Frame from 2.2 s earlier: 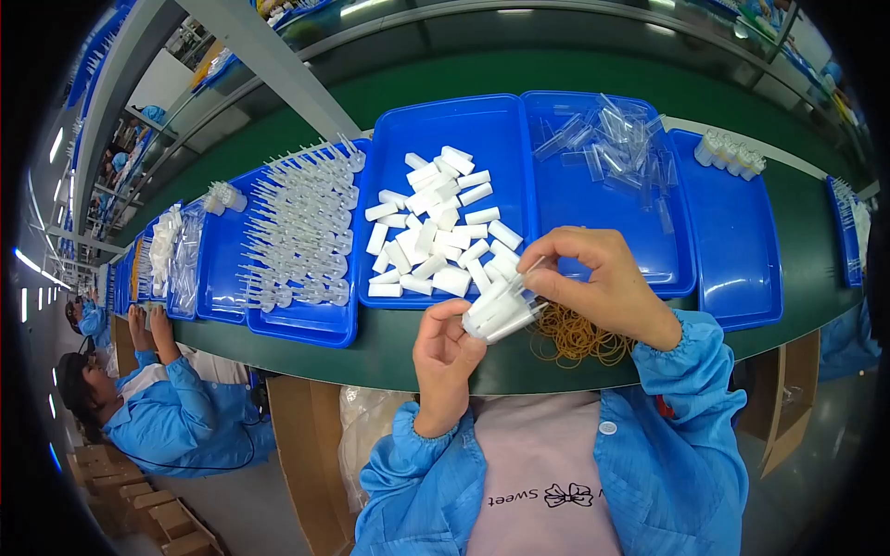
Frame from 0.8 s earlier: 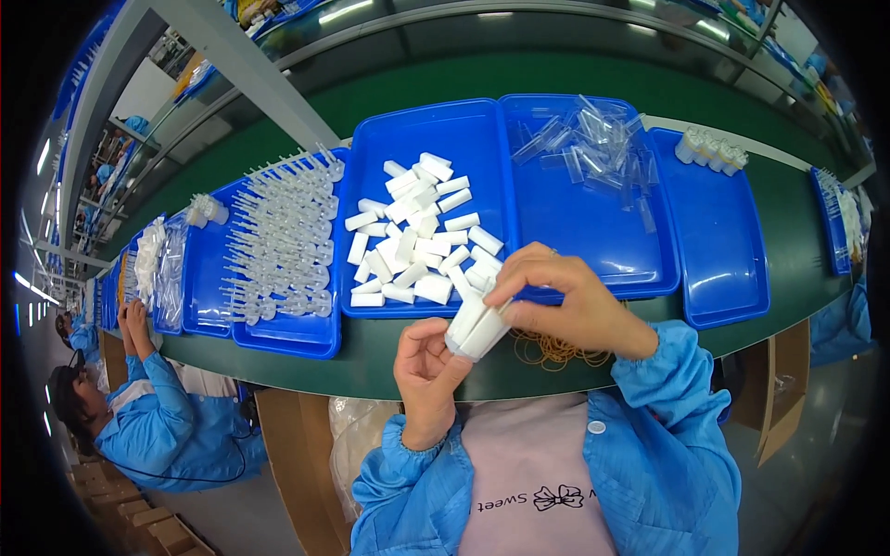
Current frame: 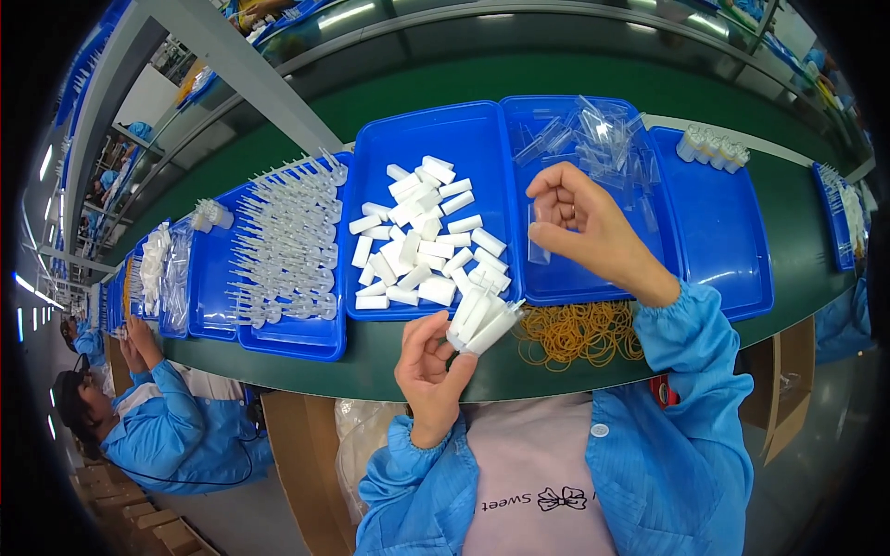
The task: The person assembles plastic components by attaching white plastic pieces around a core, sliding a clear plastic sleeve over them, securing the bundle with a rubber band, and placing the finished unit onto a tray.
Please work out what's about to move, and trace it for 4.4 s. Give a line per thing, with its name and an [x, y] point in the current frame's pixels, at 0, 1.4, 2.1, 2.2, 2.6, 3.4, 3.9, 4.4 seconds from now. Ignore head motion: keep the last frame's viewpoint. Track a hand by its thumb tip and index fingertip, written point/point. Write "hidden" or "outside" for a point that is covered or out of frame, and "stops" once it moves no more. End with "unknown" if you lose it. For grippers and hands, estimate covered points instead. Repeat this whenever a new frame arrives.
core assembly with white plastic pieces: [481, 321] [499, 338] [491, 312] [492, 309] [487, 320] [502, 330] [502, 312] [489, 317]
clear plastic sleeve: [538, 234] [525, 290] [528, 285] [528, 284] [520, 307] [512, 341] hidden hidden
left hand: [473, 355]/[442, 312] [491, 378]/[473, 332] [482, 344]/[455, 307] [481, 342]/[456, 307] [472, 352]/[450, 311] [491, 364]/[467, 329] [482, 341]/[463, 305] [468, 345]/[450, 306]
right hand: [530, 229]/[530, 202] [520, 309]/[525, 266] [547, 283]/[536, 261] [546, 276]/[539, 261] [547, 298]/[546, 281] [530, 336]/[528, 319] [548, 152]/[536, 120] [557, 204]/[543, 184]

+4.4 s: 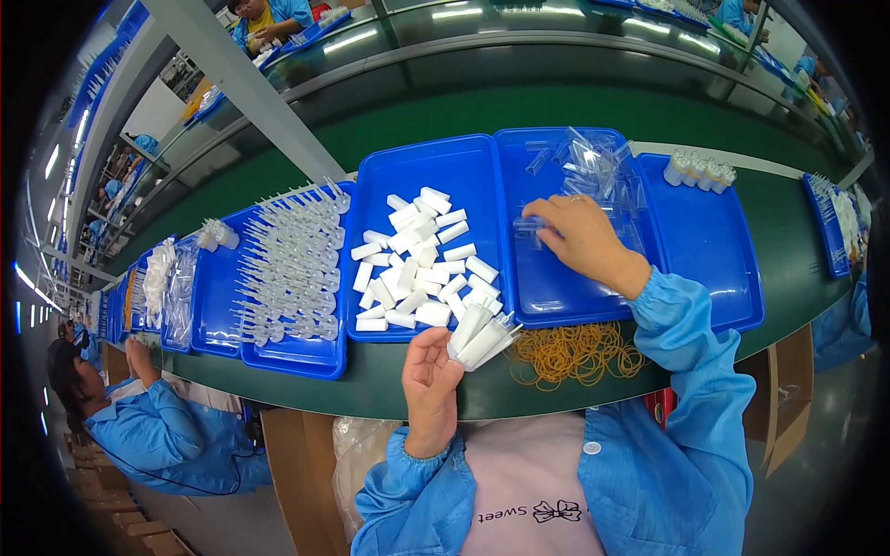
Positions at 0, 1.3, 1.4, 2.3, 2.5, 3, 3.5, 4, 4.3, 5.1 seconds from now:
core assembly with white plastic pieces: [480, 339] [492, 338] [492, 337] [480, 328] [482, 330] [497, 353] [501, 357] [483, 334] [481, 334] [477, 339]
clear plastic sleeve: [530, 227] [501, 288] [502, 288] [506, 317] [509, 324] [509, 357] [510, 365] hidden hidden hidden
left hand: [460, 364]/[444, 329] [488, 372]/[469, 331] [488, 372]/[471, 330] [469, 359]/[445, 326] [473, 359]/[452, 323] [487, 385]/[469, 346] [490, 385]/[473, 345] [473, 363]/[457, 327] [467, 361]/[453, 326] [469, 370]/[442, 334]
right hand: [544, 232]/[531, 214] [501, 290]/[498, 279] [500, 290]/[497, 279] [528, 311]/[529, 297] [534, 322]/[537, 306] [540, 368]/[541, 356] [530, 366]/[535, 356] [516, 300]/[514, 294] [534, 252]/[532, 226] [541, 307]/[540, 280]

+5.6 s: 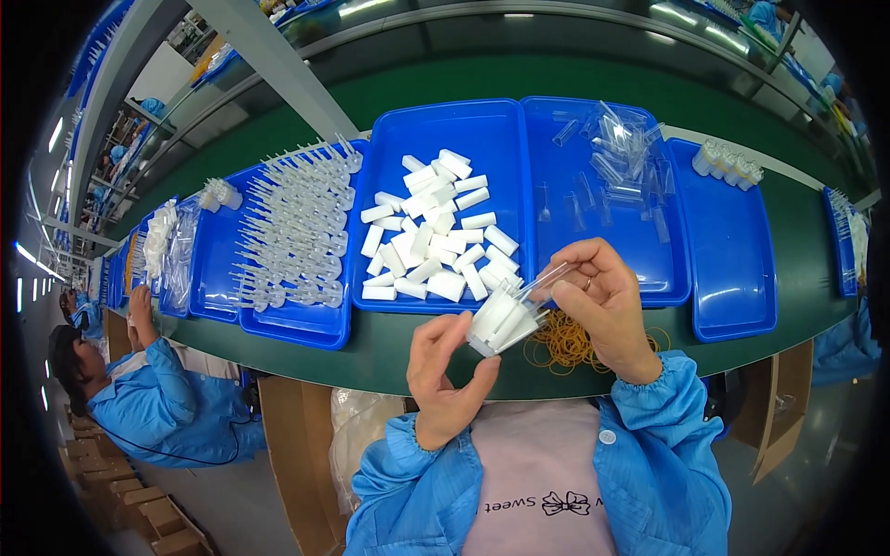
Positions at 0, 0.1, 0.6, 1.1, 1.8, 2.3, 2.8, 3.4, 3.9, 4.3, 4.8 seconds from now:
core assembly with white plastic pieces: [501, 322] [506, 322] [512, 320] [502, 317] [512, 330] [520, 336] [519, 337] [508, 346] [508, 356] [521, 354] [494, 341]
clear plastic sleeve: [544, 282] [543, 282] [546, 289] [537, 293] [544, 304] [536, 311] hidden hidden hidden hidden hidden
left hand: [492, 356]/[467, 318] [494, 357]/[477, 317] [496, 354]/[502, 317] [490, 354]/[492, 316] [497, 357]/[472, 279] [496, 327]/[530, 276] [481, 283]/[541, 293] [493, 323]/[535, 313] [510, 348]/[541, 332] [541, 352]/[552, 334] [485, 336]/[523, 301]
right hand: [560, 290]/[556, 262] [559, 289]/[556, 260] [561, 287]/[558, 258] [548, 306]/[548, 277] [555, 315]/[553, 284] [551, 319]/[544, 291] [517, 377]/[511, 278] [511, 377]/[499, 318] [509, 384]/[503, 324] [522, 378]/[514, 326] [654, 339]/[658, 325]

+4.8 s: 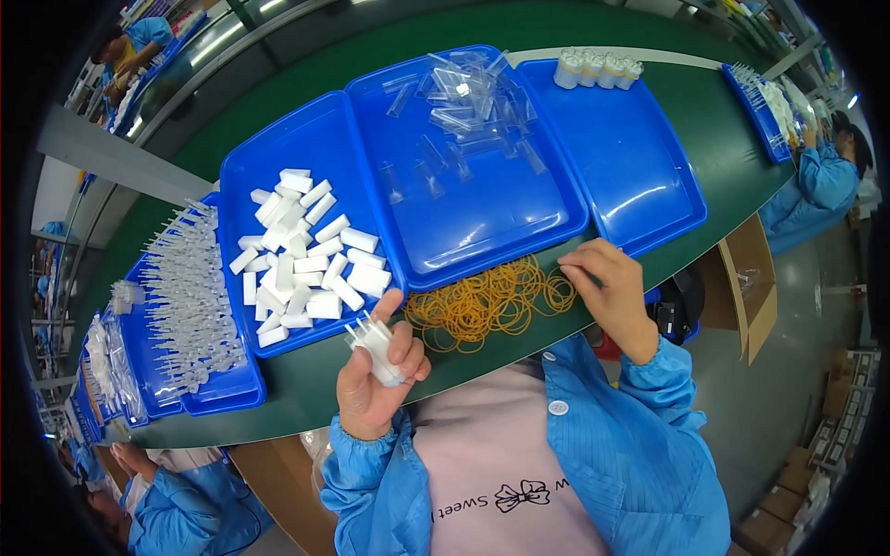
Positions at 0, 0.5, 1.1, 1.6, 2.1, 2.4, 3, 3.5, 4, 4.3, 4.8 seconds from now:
core assembly with white plastic pieces: [378, 350] [398, 360] [512, 349] [497, 345] [383, 331] [428, 353] [539, 229] [583, 88] [545, 73] stops
yellow rubber band: [560, 288] [565, 286] [551, 311] [523, 356] hidden hidden hidden hidden hidden hidden hidden
left hand: [361, 353]/[398, 296] [433, 372]/[424, 311] [546, 375]/[542, 346] [526, 367]/[521, 335] [378, 337]/[390, 307] [466, 352]/[415, 307] [406, 357]/[346, 297] [270, 383]/[253, 363] [289, 380]/[277, 364] [284, 380]/[278, 364] [280, 385]/[274, 372]
right hand: [565, 278]/[563, 263] [577, 263]/[580, 262] [562, 261]/[543, 241] [560, 403]/[508, 420] [528, 359]/[520, 351] [524, 297]/[487, 246] [541, 247]/[538, 212] [581, 94]/[584, 65] [541, 78]/[540, 54] [539, 75]/[540, 55] [546, 78]/[554, 55]

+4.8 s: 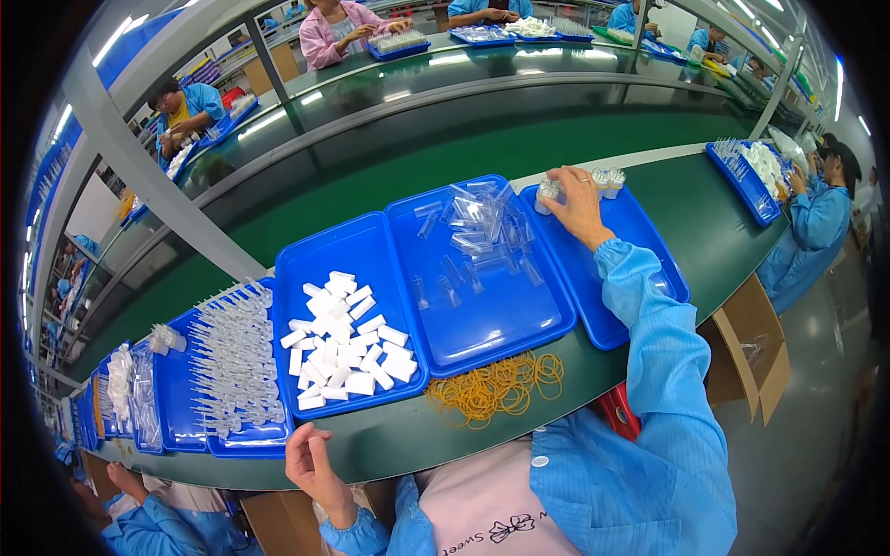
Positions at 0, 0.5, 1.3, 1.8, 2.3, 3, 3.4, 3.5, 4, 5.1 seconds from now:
pronged plastic core: hidden hidden hidden hidden hidden [270, 406] [250, 403] [255, 407] [343, 416] [312, 439]
handful of white plastic pieces: hidden hidden hidden hidden hidden [354, 354] [362, 362] [363, 362] [403, 380] [430, 407]
pile of clear plastic sleeves: [485, 224] [485, 224] [485, 224] [486, 240] [491, 269] stops
left hand: [315, 436]/[311, 425] [318, 431]/[315, 420] [315, 442]/[310, 431] [317, 455]/[314, 445] [325, 443]/[322, 435] [280, 417]/[272, 408] [268, 412]/[254, 400] [267, 420]/[254, 410] [357, 434]/[340, 425] [309, 451]/[301, 437]
right hand: [546, 199]/[551, 177] [546, 197]/[553, 184] [509, 191]/[511, 168] [455, 229]/[452, 213] [372, 294]/[351, 268] [383, 376]/[341, 369] [373, 371]/[345, 366] [374, 370]/[347, 366] [412, 396]/[396, 394] [516, 460]/[504, 458]

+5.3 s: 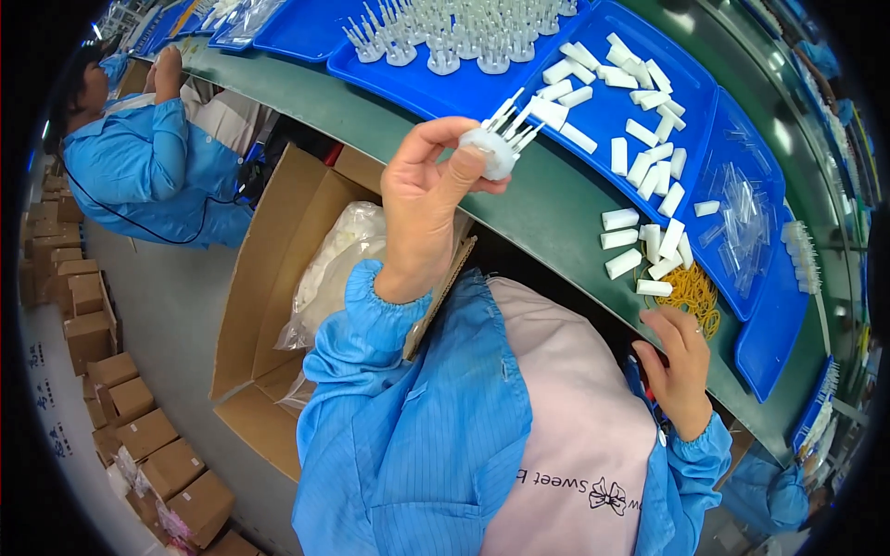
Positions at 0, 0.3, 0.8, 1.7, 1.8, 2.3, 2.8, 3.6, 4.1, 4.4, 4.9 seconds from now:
pronged plastic core: [496, 143] [480, 157] [523, 136] [626, 306] [627, 294] [624, 294] [630, 311] [636, 303] [645, 302] [646, 293] [646, 251]
white plastic piece: hidden hidden hidden [687, 266] [689, 268] [685, 286] [688, 303] [687, 302] [669, 303] [668, 297] [653, 242]
left hand: [477, 149]/[476, 125] [452, 162]/[458, 137] [513, 145]/[506, 114] [608, 316]/[617, 301] [608, 305]/[616, 291] [610, 308]/[619, 286] [608, 323]/[623, 298] [616, 318]/[630, 291] [631, 312]/[640, 292] [633, 302]/[642, 283] [632, 271]/[637, 250]
right hand: [647, 346]/[651, 319] [650, 343]/[649, 315] [672, 332]/[672, 313] [709, 270]/[697, 244] [709, 268]/[693, 243] [701, 285]/[697, 274] [701, 299]/[703, 289] [699, 300]/[705, 291] [681, 304]/[686, 298] [681, 296]/[685, 285] [706, 212]/[709, 199]

